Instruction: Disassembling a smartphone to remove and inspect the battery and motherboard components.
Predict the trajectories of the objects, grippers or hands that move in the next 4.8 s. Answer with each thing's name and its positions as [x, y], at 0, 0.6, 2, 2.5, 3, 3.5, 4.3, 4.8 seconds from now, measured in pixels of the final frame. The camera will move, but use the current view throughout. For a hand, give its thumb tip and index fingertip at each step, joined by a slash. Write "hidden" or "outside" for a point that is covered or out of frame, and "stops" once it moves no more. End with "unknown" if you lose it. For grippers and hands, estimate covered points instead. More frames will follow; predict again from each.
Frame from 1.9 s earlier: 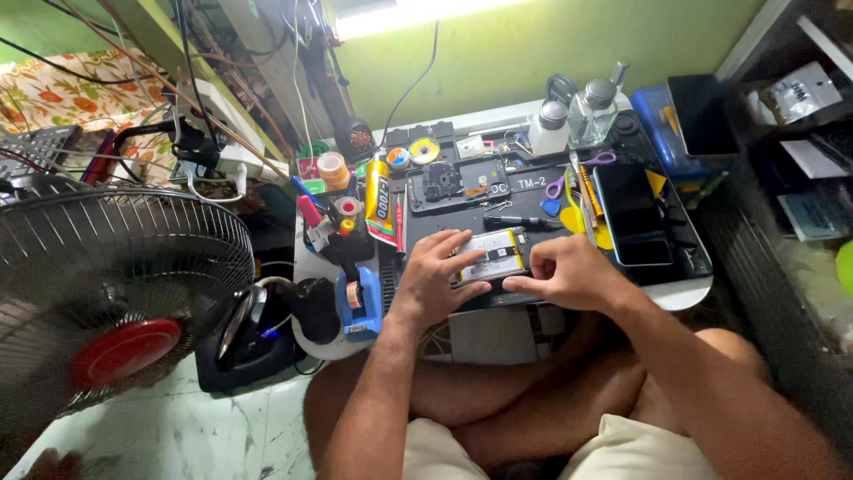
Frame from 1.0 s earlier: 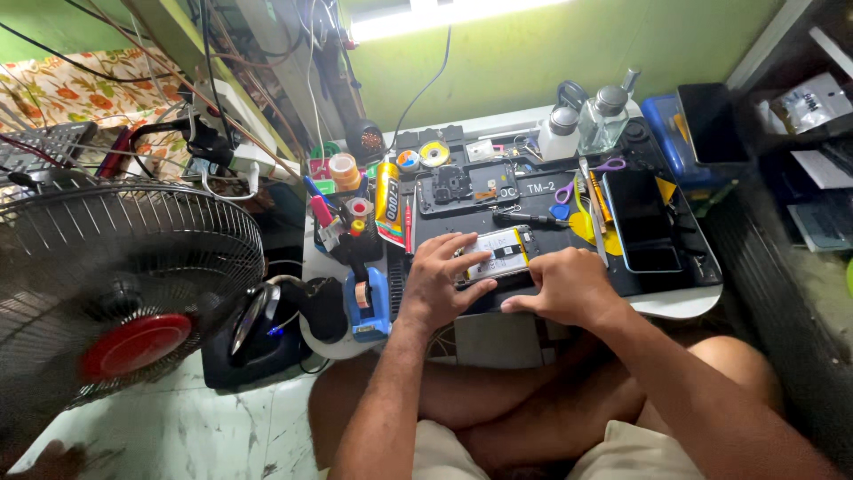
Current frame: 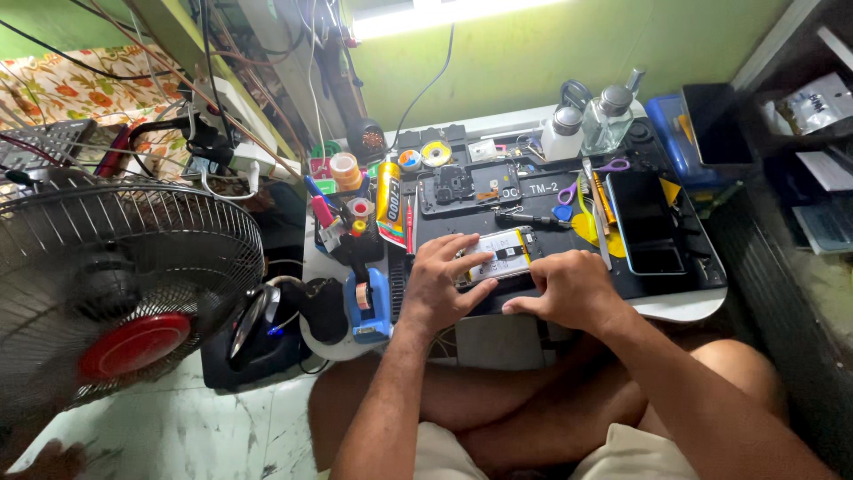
right hand: [510, 302]/[547, 298] [509, 297]/[549, 298] [509, 301]/[551, 298] [509, 303]/[549, 297] [508, 302]/[548, 299] [535, 249]/[561, 257] [541, 235]/[537, 220] [540, 230]/[536, 218]

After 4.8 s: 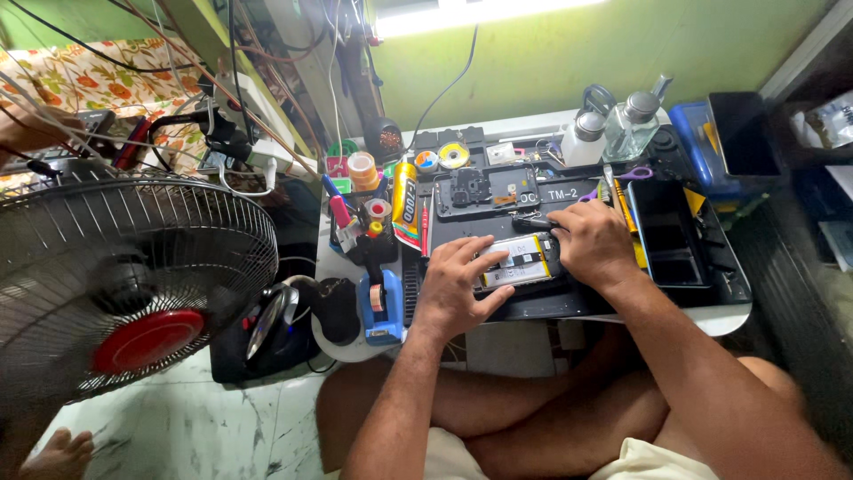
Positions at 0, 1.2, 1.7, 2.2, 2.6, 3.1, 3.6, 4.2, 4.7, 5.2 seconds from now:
black precision screwdriver: [548, 224] [550, 223] [562, 200] [576, 214] [586, 219] [588, 221] [583, 220] [575, 233] [576, 231] [597, 227]
left hand: [508, 299]/[506, 265] [509, 298]/[505, 266] [509, 300]/[507, 265] [507, 299]/[505, 266] [511, 299]/[508, 264] [557, 279]/[555, 253] [559, 270]/[556, 256] [559, 266]/[557, 259] [562, 261]/[559, 257] [553, 259]/[546, 255]
right hand: [556, 237]/[552, 225] [558, 239]/[556, 224] [572, 211]/[562, 202] [560, 225]/[565, 218] [569, 228]/[575, 224] [572, 229]/[577, 221] [571, 243]/[580, 197] [567, 241]/[577, 232] [568, 242]/[576, 227] [590, 226]/[602, 212]

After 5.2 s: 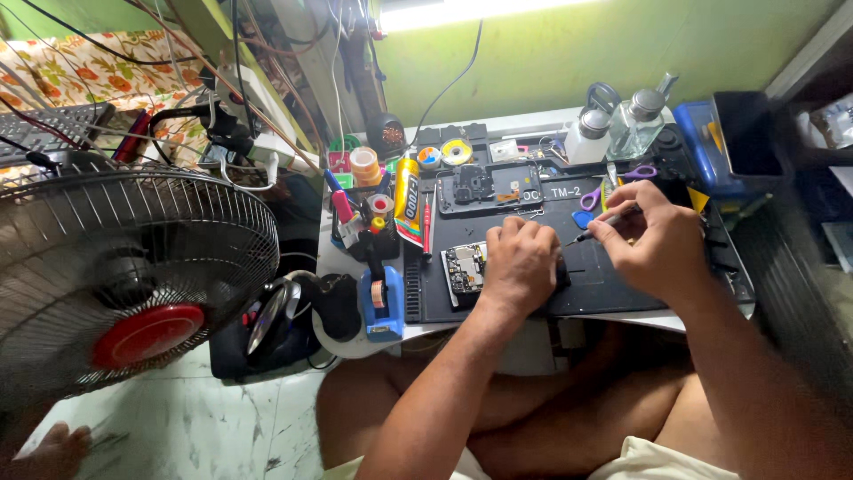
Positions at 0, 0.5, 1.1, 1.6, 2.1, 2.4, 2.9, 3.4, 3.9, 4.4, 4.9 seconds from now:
black precision screwdriver: [602, 224] [605, 231] [607, 233] [611, 232] [612, 237] [609, 238] [615, 239] [606, 243] [602, 243] [589, 250] [576, 254]
left hand: [557, 256]/[550, 252] [536, 249]/[528, 250] [487, 235]/[484, 241] [473, 225]/[475, 230] [471, 232]/[473, 234] [472, 240]/[476, 233] [547, 277]/[531, 249] stops
right hand: [595, 223]/[608, 209] [594, 229]/[606, 208] [596, 232]/[609, 209] [601, 230]/[618, 205] [599, 235]/[614, 212] [596, 235]/[613, 211] [596, 235]/[625, 198] [586, 245]/[607, 207] [582, 249]/[597, 214] [579, 260]/[578, 240] [574, 255]/[581, 250]

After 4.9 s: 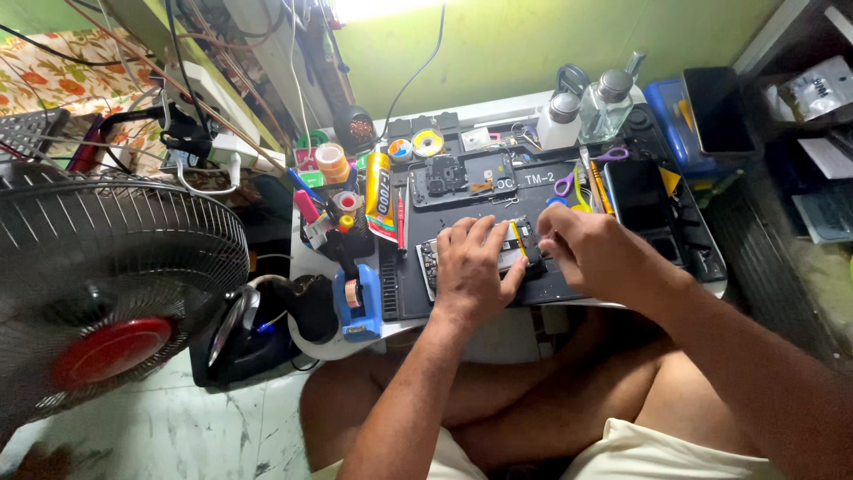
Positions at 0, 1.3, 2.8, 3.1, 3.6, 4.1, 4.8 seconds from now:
black precision screwdriver: [549, 243] [561, 238] [606, 213] [607, 219] [592, 236] [583, 234] [540, 224]
left hand: [526, 269]/[509, 235] [542, 262]/[539, 260] [518, 286]/[492, 235] [517, 287]/[498, 232] [519, 286]/[499, 232] [518, 286]/[499, 232] [520, 281]/[489, 235]
right hand: [547, 244]/[554, 238] [553, 245]/[556, 225] [576, 210]/[607, 186] [577, 219]/[611, 194] [561, 233]/[583, 212] [550, 234]/[567, 216] [538, 229]/[540, 223]

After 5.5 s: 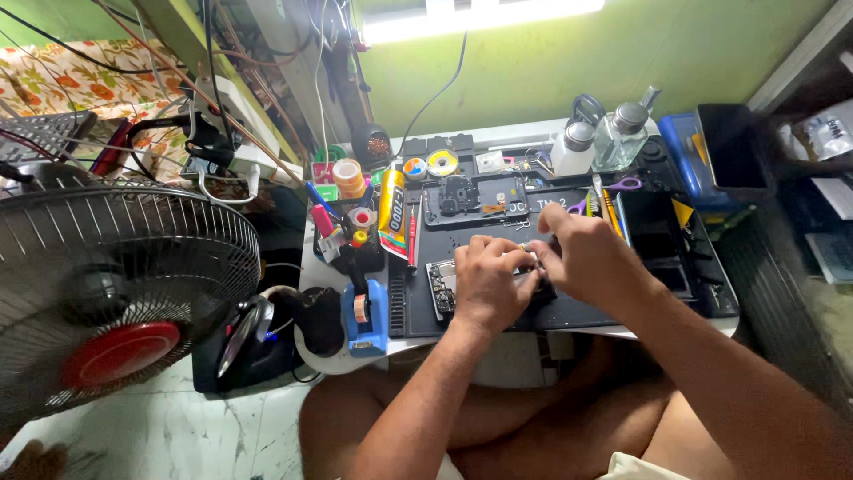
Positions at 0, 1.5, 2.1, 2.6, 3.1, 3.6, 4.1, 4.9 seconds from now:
black precision screwdriver: [550, 245] [555, 246] [566, 233] [587, 238] [588, 253] [566, 254] [568, 251] [585, 256]
left hand: [540, 274]/[532, 269] [522, 282]/[524, 275] [536, 277]/[531, 270] [482, 251]/[482, 249] [446, 252]/[451, 252] [526, 315]/[499, 254] [513, 318]/[507, 259] [504, 311]/[508, 255]
right hand: [538, 250]/[544, 235] [550, 258]/[540, 236] [549, 240]/[560, 221] [564, 236]/[580, 220] [579, 232]/[592, 191] [559, 269]/[554, 262] [560, 269]/[554, 258] [566, 275]/[549, 244]

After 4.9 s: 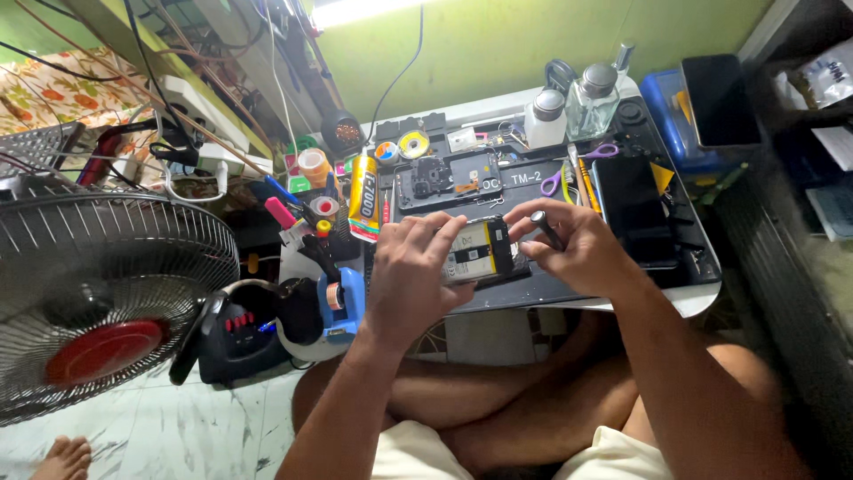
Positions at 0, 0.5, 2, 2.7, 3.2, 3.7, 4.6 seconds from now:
black precision screwdriver: [545, 229] [534, 239] [534, 227] [525, 234] hidden hidden hidden
left hand: [468, 290]/[465, 234] [461, 295]/[465, 237] [489, 286]/[471, 237] [486, 288]/[473, 239] [513, 278]/[500, 259] [507, 275]/[499, 262] [513, 269]/[508, 263]
right hand: [528, 250]/[508, 220] [526, 256]/[501, 225] [513, 237]/[515, 237] [516, 253]/[511, 246] [508, 254]/[517, 249] [508, 261]/[511, 257] [511, 240]/[527, 233]

